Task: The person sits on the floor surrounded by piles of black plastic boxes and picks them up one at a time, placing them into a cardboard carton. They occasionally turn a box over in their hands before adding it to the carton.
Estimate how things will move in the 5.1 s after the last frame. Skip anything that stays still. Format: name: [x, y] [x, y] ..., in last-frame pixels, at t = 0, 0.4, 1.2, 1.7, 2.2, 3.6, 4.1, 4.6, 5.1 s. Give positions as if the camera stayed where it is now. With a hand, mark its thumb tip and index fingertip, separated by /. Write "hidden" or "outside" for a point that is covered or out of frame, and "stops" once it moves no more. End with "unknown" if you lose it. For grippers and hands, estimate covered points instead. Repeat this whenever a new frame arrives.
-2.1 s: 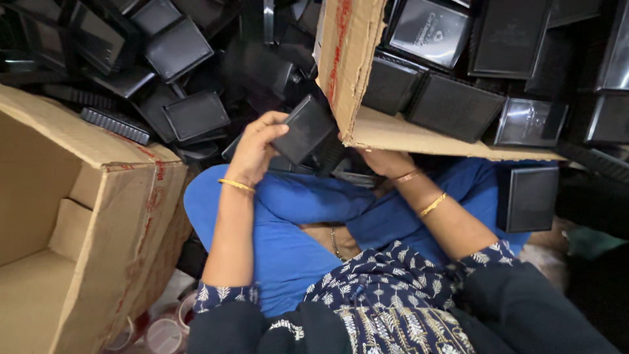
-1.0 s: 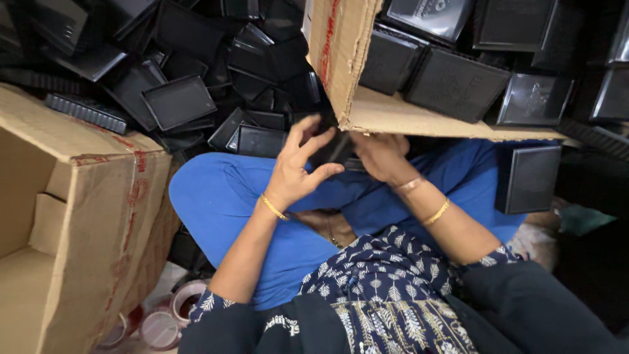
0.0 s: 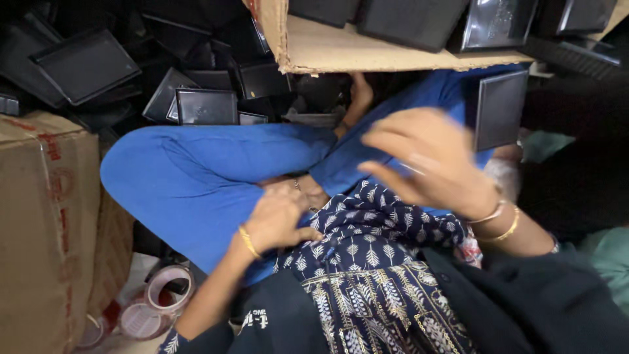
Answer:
black plastic box lid: hidden hidden hidden hidden hidden [241, 117] [285, 135] [268, 146] hidden
black ribbed plastic box: hidden hidden hidden hidden hidden [294, 126] [295, 132] [271, 147] hidden
left hand: [321, 233]/[305, 209] [262, 192]/[258, 186] [275, 67]/[270, 52] [267, 69]/[252, 51] [287, 88]/[287, 79] [269, 145]/[234, 106] [299, 171]/[272, 127] [278, 165]/[249, 136] [235, 106]/[222, 76]
right hand: [374, 173]/[384, 144] [371, 157]/[369, 152] [316, 97]/[318, 62] [311, 92]/[312, 64] [336, 72]/[337, 43] [310, 134]/[293, 79] [307, 153]/[289, 87] [300, 143]/[283, 95] [505, 20]/outside

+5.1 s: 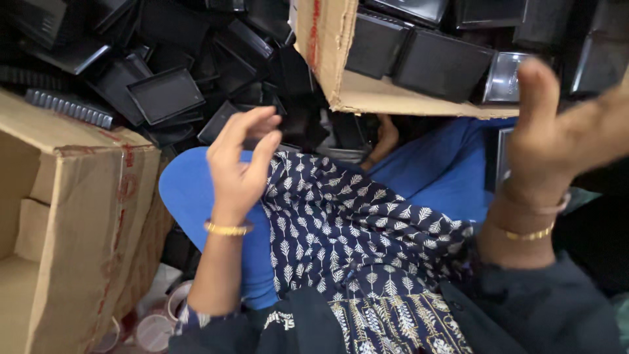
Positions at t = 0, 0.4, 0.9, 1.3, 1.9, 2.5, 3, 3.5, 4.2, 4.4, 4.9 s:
black plastic box: [501, 159] [514, 147] [442, 167] hidden hidden hidden hidden hidden hidden hidden hidden
black plastic box: hidden hidden hidden hidden [274, 69] [298, 101] [315, 124] [326, 111] [315, 144] outside hidden
cardboard carton: [457, 51] [457, 51] [457, 51] [457, 51] [457, 51] [457, 51] [457, 51] [457, 51] [457, 51] [457, 51] outside
left hand: [279, 135]/[272, 109] [317, 124]/[306, 110] [296, 125]/[298, 118] [281, 77]/[277, 72] [262, 84]/[246, 48] [267, 84]/[252, 57] [299, 108]/[293, 96] [329, 136]/[328, 89] [258, 92]/[275, 77] [246, 66]/[255, 63] [270, 85]/[272, 82]
right hand: [523, 79]/[611, 51] [474, 172]/[523, 148] [437, 194]/[467, 155] [421, 128]/[443, 119] [321, 136]/[323, 125] [334, 136]/[344, 89] [328, 112]/[324, 103] [344, 92]/[336, 82] [367, 143]/[359, 125] [472, 55]/[539, 9] [431, 70]/[442, 63]

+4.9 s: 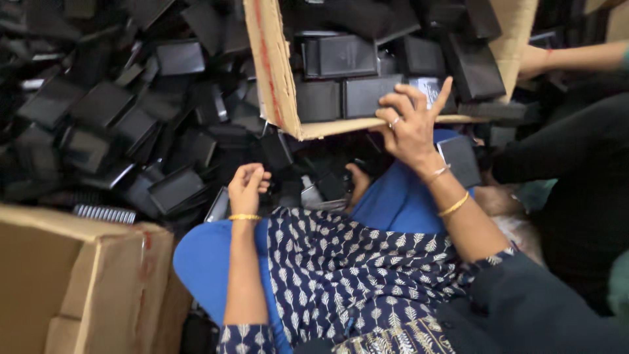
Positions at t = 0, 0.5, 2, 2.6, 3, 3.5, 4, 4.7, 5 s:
cardboard carton: [388, 57] [382, 41] [391, 94] stops
black ribbed plastic box: hidden hidden hidden [279, 149] [277, 155] [280, 154] [275, 158] [289, 175] [300, 177]
left hand: [259, 168]/[261, 166] [263, 174]/[263, 171] [277, 174]/[271, 168] [285, 160]/[264, 135] [297, 170]/[281, 158] [284, 162]/[262, 149] [265, 158]/[257, 165] [296, 187]/[279, 183] [302, 186]/[289, 163]
right hand: [377, 124]/[382, 117] [374, 117]/[381, 96] [354, 145]/[373, 114] [322, 202]/[323, 171] [323, 195]/[317, 185] [327, 178]/[322, 156] [293, 219]/[299, 209] [308, 183]/[303, 159] [316, 171]/[308, 157]

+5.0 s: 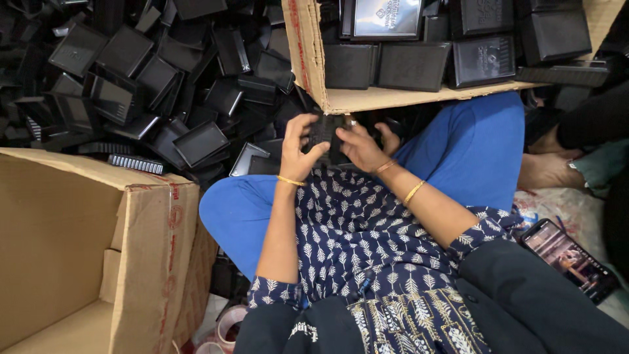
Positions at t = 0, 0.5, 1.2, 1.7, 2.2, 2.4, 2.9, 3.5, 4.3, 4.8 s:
black plastic box half: hidden hidden hidden hidden hidden hidden hidden [355, 106] [329, 132] [328, 124]
left hand: [325, 145]/[313, 120] [326, 147]/[318, 121] [315, 142]/[307, 117] [294, 127]/[292, 115] [301, 128]/[289, 117] [318, 142]/[303, 117] [313, 155]/[313, 122] [331, 149]/[327, 124] [323, 115]/[320, 109] [334, 138]/[327, 109]
right hand: [342, 130]/[334, 115] [341, 129]/[333, 115] [345, 125]/[343, 111] [349, 123]/[348, 114] [362, 143]/[352, 128] [354, 138]/[349, 120] [351, 133]/[353, 117] [347, 113]/[364, 89] [341, 125]/[335, 109] [345, 120]/[341, 93]

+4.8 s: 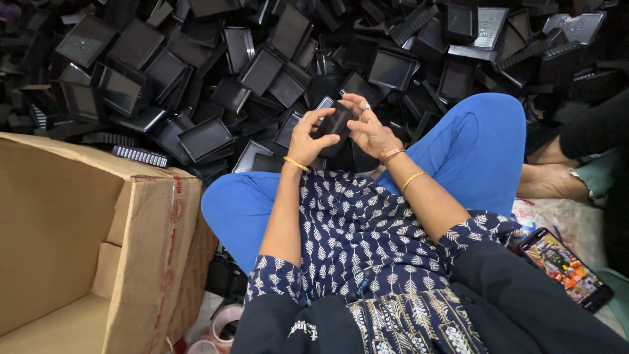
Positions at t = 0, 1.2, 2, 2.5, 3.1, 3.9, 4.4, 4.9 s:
black plastic box half: [332, 126] [306, 101] [294, 113] [326, 118] [329, 120] hidden hidden hidden
left hand: [337, 140]/[332, 111] [295, 113]/[286, 102] [286, 114]/[278, 106] [312, 114]/[310, 103] [326, 123]/[309, 105] [292, 105]/[293, 97] [316, 116]/[306, 106] [334, 161]/[332, 127]
right hand: [349, 123]/[346, 96] [351, 141]/[348, 121] [336, 130]/[336, 117] [338, 133]/[342, 113] [337, 132]/[342, 97] unknown

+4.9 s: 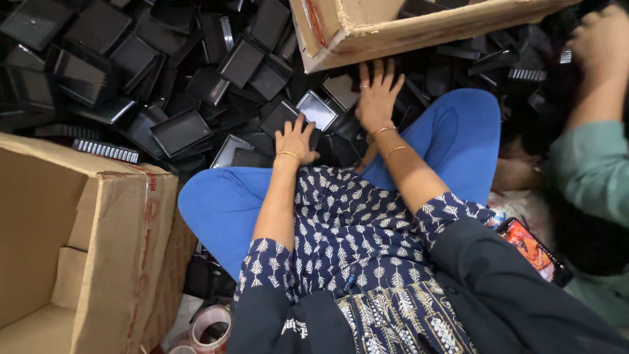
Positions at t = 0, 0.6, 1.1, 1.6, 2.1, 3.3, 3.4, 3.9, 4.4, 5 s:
black plastic box half: hidden [301, 106] [292, 103] [280, 115] hidden hidden hidden hidden hidden hidden
left hand: [315, 157]/[313, 122] [323, 117]/[290, 101] [312, 106]/[278, 94] [319, 126]/[296, 109] [291, 134]/[286, 109] [311, 145]/[311, 115] [308, 134]/[309, 105] [312, 145]/[308, 135] [302, 117]/[297, 115] [317, 126]/[311, 102]
right hand: [361, 98]/[361, 58] [355, 101]/[371, 62] [344, 123]/[351, 91] [337, 127]/[342, 84] [333, 119]/[345, 80] [331, 125]/[331, 89] [330, 125]/[331, 89] [331, 125]/[332, 89] [328, 124]/[332, 83] [329, 129]/[326, 88]

